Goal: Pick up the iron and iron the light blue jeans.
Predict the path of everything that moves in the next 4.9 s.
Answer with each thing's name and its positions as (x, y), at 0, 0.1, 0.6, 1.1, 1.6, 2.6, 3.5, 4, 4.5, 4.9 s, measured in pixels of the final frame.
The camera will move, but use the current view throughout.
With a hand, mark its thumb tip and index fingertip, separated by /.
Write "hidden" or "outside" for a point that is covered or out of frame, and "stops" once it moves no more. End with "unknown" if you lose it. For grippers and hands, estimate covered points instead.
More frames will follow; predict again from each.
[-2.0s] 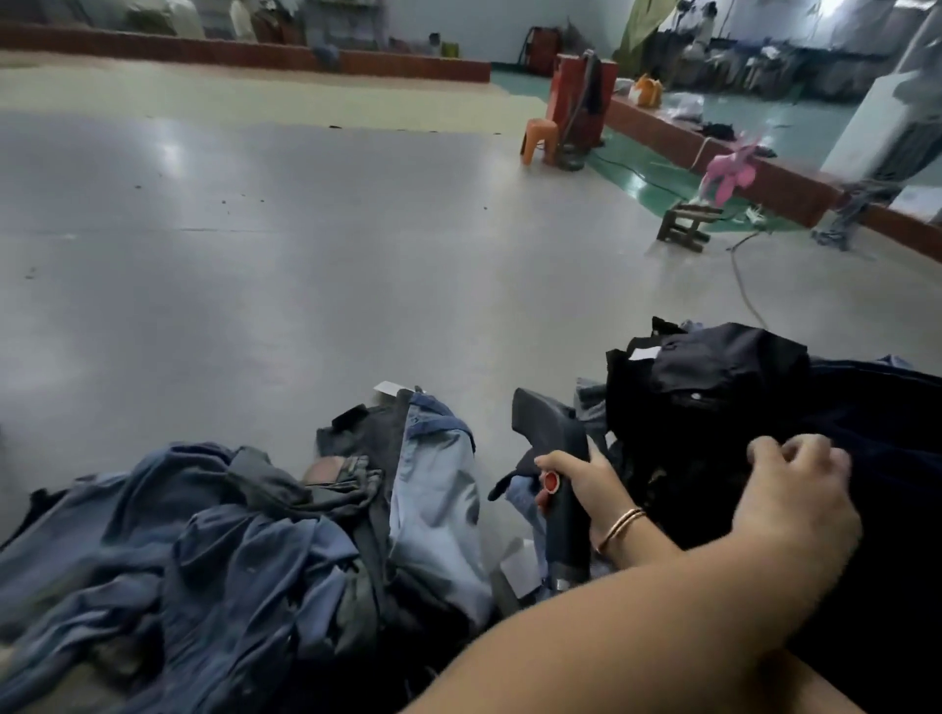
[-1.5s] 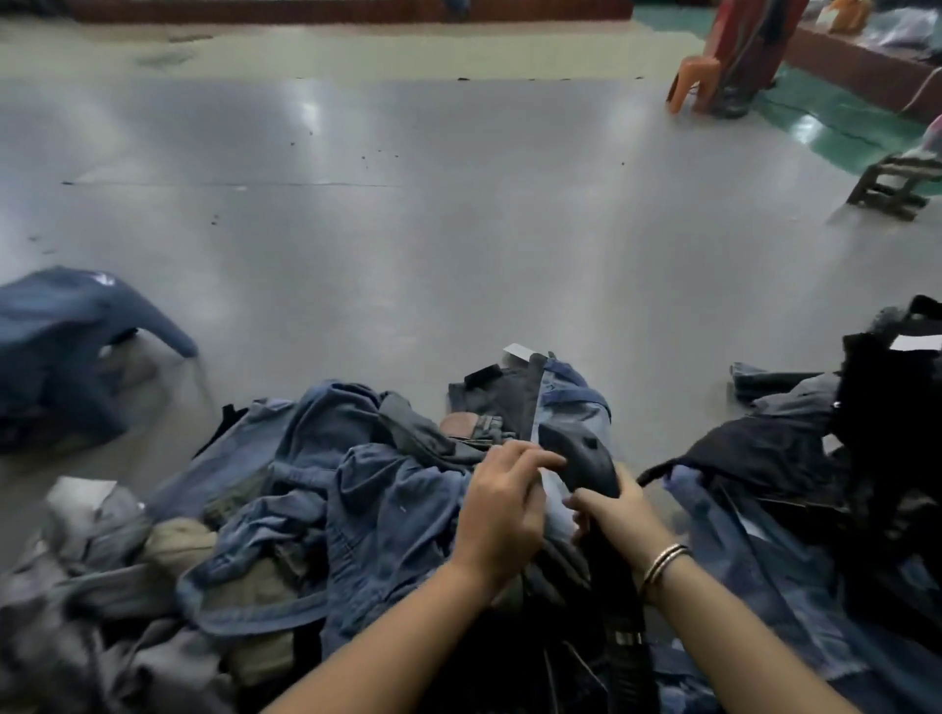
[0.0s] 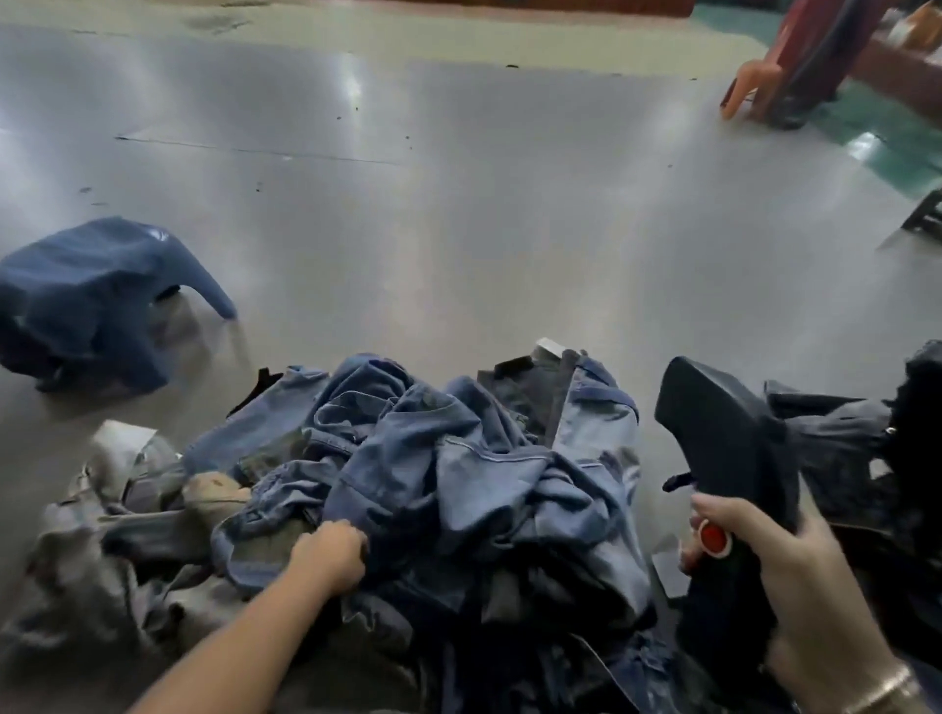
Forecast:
black handheld iron with red button and hose: (736, 508) (707, 515) (683, 499) (699, 505) (712, 507) (685, 504) (701, 509) (680, 541) (565, 571) (602, 560)
light blue jeans: (427, 471) (427, 465) (435, 492) (441, 473) (432, 470) (436, 473) (441, 467) (454, 473) (420, 466) (406, 463)
left hand: (357, 555)/(364, 550) (392, 519)/(396, 513) (463, 597)/(499, 560) (465, 510)/(461, 510) (319, 490)/(316, 474) (375, 504)/(402, 468) (464, 487)/(451, 498) (456, 518)/(484, 453) (476, 539)/(505, 482) (471, 505)/(501, 471)
right hand: (684, 511)/(703, 470) (656, 507)/(667, 476) (648, 481)/(645, 471) (676, 467)/(653, 455) (695, 479)/(666, 460) (667, 481)/(640, 464) (675, 489)/(657, 473) (639, 561)/(627, 500) (544, 591)/(523, 503) (547, 556)/(557, 568)

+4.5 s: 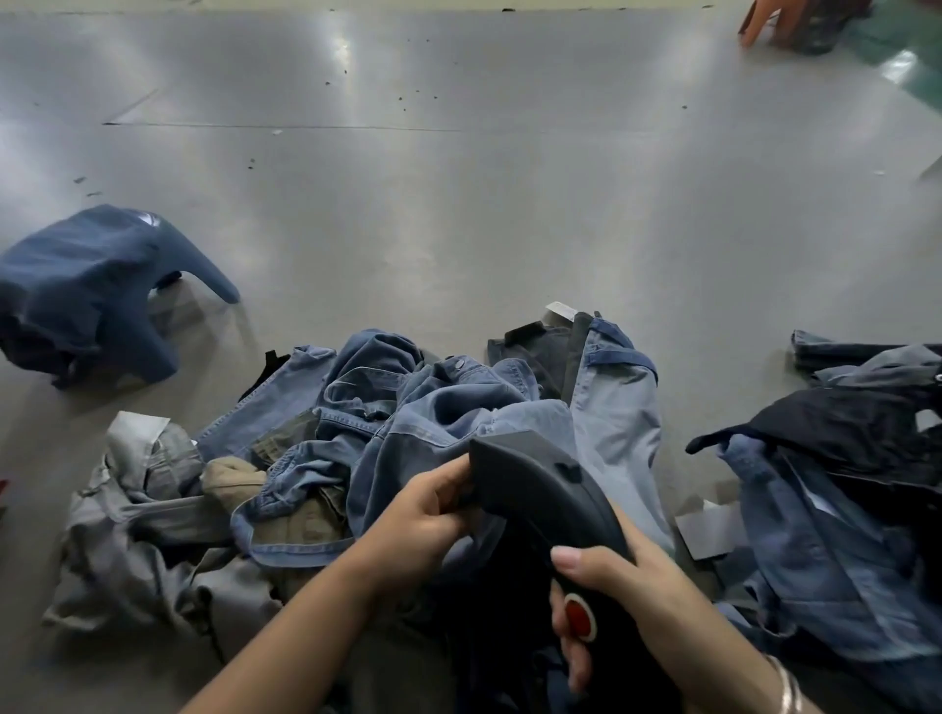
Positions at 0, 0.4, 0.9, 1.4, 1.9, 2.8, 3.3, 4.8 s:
black handheld iron with red button and hose: (581, 552) (623, 537) (617, 542) (643, 521) (636, 522) (598, 561) (593, 555) (606, 529)
light blue jeans: (427, 442) (406, 441) (405, 442) (434, 463) (437, 470) (428, 470) (421, 472) (420, 474)
left hand: (487, 515)/(515, 456) (478, 482)/(509, 444) (465, 486)/(501, 440) (372, 459)/(375, 453) (455, 530)/(429, 539) (493, 525)/(508, 432) (487, 518)/(479, 402) (469, 468)/(491, 434)
right hand: (558, 578)/(533, 479) (562, 535)/(573, 546) (567, 560)/(572, 552) (603, 496)/(598, 494) (596, 495)/(591, 490) (549, 563)/(543, 512) (542, 538)/(546, 503) (558, 500)/(556, 479)

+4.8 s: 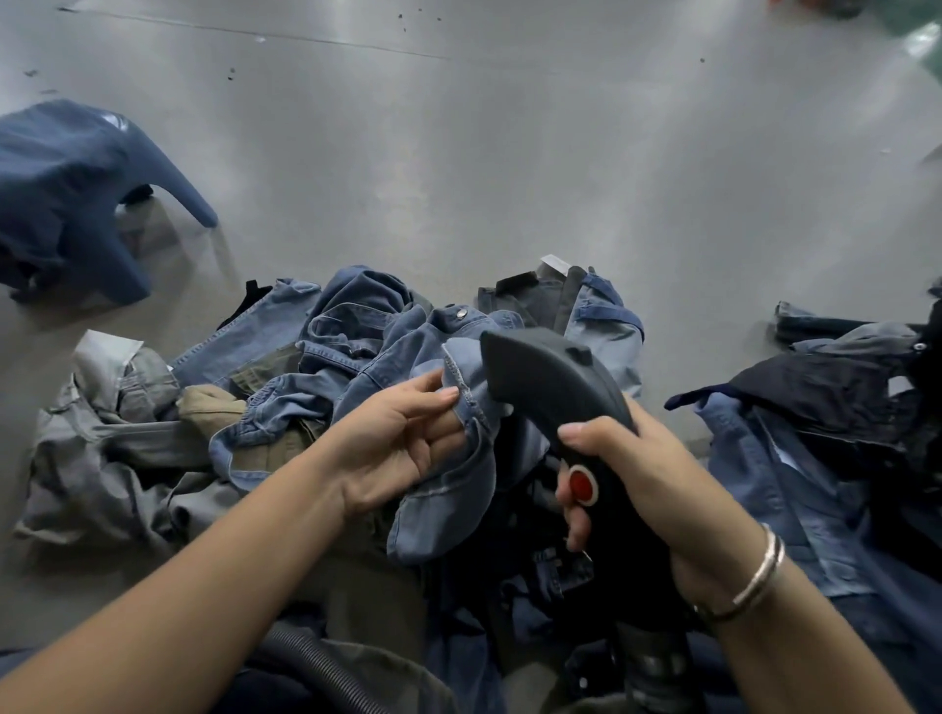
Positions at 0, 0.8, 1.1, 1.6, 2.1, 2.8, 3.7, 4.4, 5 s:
black handheld iron with red button and hose: (596, 456) (670, 460) (677, 439) (686, 453) (657, 445) (625, 440) (547, 464) (655, 433) (725, 423)
light blue jeans: (412, 397) (435, 412) (431, 409) (410, 398) (411, 390) (409, 396) (397, 389) (394, 390) (434, 396)
left hand: (463, 395)/(486, 365) (433, 463)/(445, 464) (482, 448)/(466, 425) (310, 397)/(313, 366) (435, 427)/(428, 396) (416, 393)/(422, 387) (468, 408)/(486, 399) (498, 419)/(491, 391) (458, 325)/(463, 320)
right hand: (552, 427)/(551, 407) (626, 425)/(629, 411) (635, 409)/(639, 401) (648, 411)/(649, 392) (616, 407)/(630, 402) (580, 420)/(594, 404) (510, 424)/(509, 419) (626, 394)/(622, 397) (699, 408)/(694, 380)

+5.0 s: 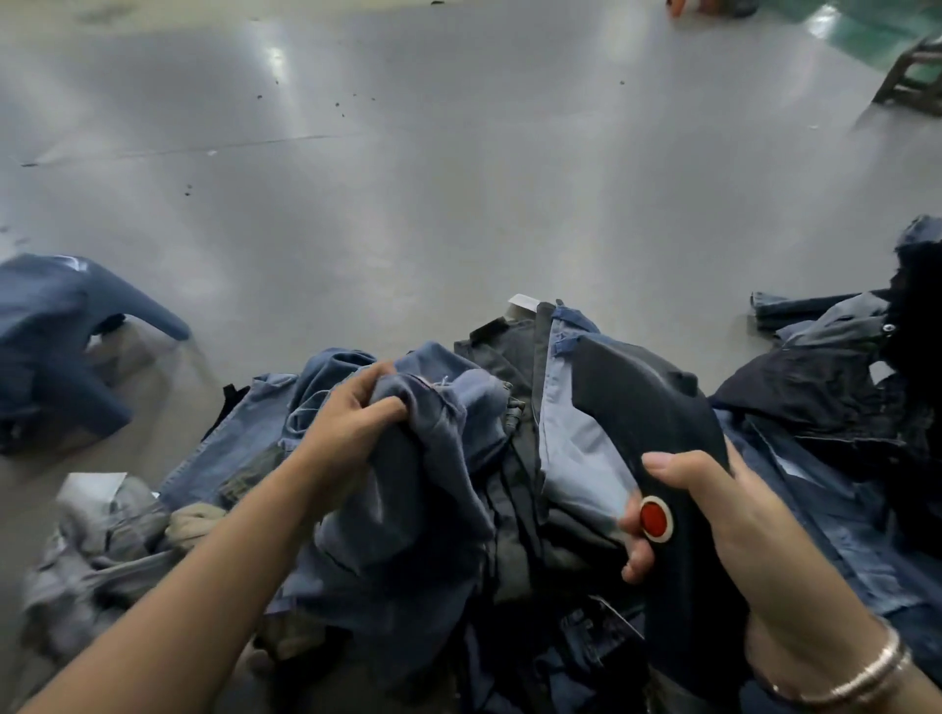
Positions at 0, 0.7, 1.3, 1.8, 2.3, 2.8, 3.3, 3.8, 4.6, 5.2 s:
black handheld iron with red button and hose: (677, 493) (547, 535) (590, 510) (564, 546) (588, 508) (614, 518) (788, 448) (637, 473) (645, 482) (700, 458)
light blue jeans: (397, 493) (374, 497) (379, 503) (372, 511) (391, 498) (379, 486) (432, 408) (409, 471) (410, 479) (432, 437)
left hand: (409, 412)/(414, 406) (417, 490)/(398, 495) (406, 475)/(384, 488) (400, 472)/(386, 482) (308, 432)/(312, 418) (427, 499)/(425, 487) (265, 304)/(298, 320) (445, 494)/(418, 429) (403, 455)/(420, 423) (452, 254)/(460, 281)
right hand: (645, 484)/(639, 446) (495, 506)/(498, 475) (525, 476)/(534, 457) (502, 527)/(504, 485) (540, 473)/(540, 457) (569, 483)/(569, 469) (777, 436)/(706, 418) (591, 451)/(599, 451) (594, 452)/(597, 438) (654, 454)/(646, 435)

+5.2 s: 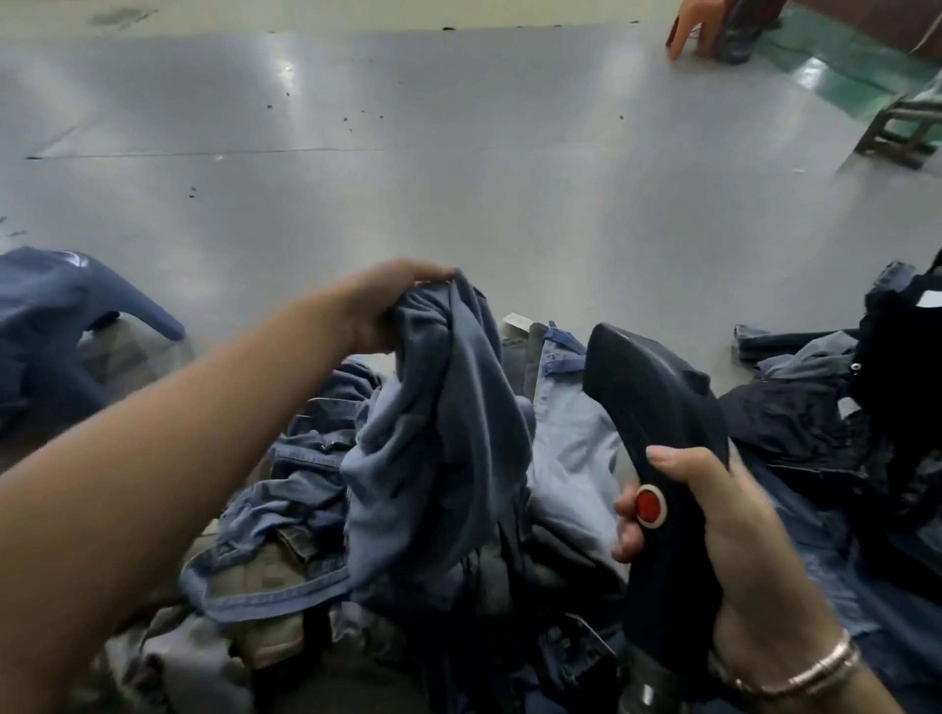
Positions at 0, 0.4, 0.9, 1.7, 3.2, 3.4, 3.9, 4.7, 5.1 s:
black handheld iron with red button and hose: (677, 478) (629, 496) (596, 476) (631, 477) (645, 489) (613, 497) (588, 495) (613, 505) (592, 516)
light blue jeans: (427, 449) (414, 466) (429, 443) (395, 440) (391, 509) (393, 521) (397, 523) (387, 532) (382, 527)
left hand: (456, 275)/(462, 301) (412, 484)/(383, 459) (391, 352)/(404, 364) (283, 280)/(302, 282) (289, 391)/(283, 396) (383, 504)/(375, 513) (472, 563)/(475, 544) (270, 516)/(234, 541) (384, 522)/(390, 548)
right hand: (636, 473)/(629, 455) (586, 469)/(599, 455) (570, 462)/(565, 426) (593, 460)/(597, 412) (595, 469)/(604, 433) (567, 485)/(582, 471) (551, 493)/(558, 449) (568, 483)/(577, 470) (550, 490)/(564, 475)

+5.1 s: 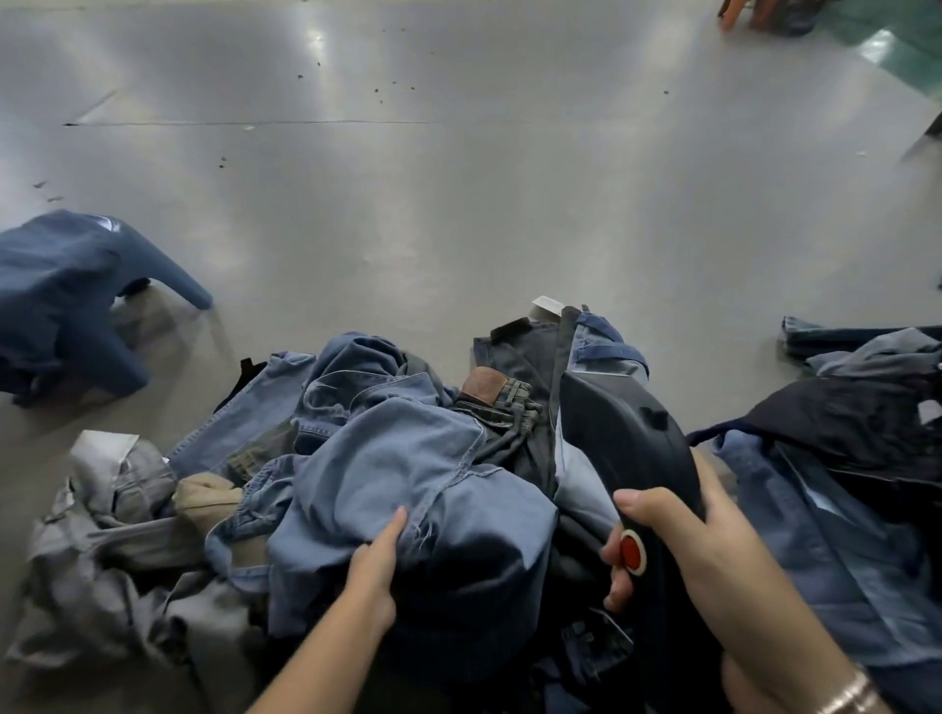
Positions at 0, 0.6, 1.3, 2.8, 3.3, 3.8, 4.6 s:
black handheld iron with red button and hose: (655, 515) (517, 644) (511, 563) (505, 527) (525, 611) (518, 646) (503, 595)
light blue jeans: (405, 508) (393, 489) (369, 498) (376, 505) (381, 510) (370, 506) (355, 500)
left hand: (408, 503)/(412, 529) (405, 534)/(439, 536) (448, 581)/(447, 547) (432, 618)/(436, 585) (436, 604)/(443, 574) (444, 603)/(453, 568) (417, 524)/(452, 507)
right hand: (605, 483)/(623, 467) (476, 586)/(484, 595) (472, 509)/(477, 544) (481, 489)/(487, 524) (488, 562)/(497, 617) (468, 590)/(481, 612) (455, 546)/(465, 570)

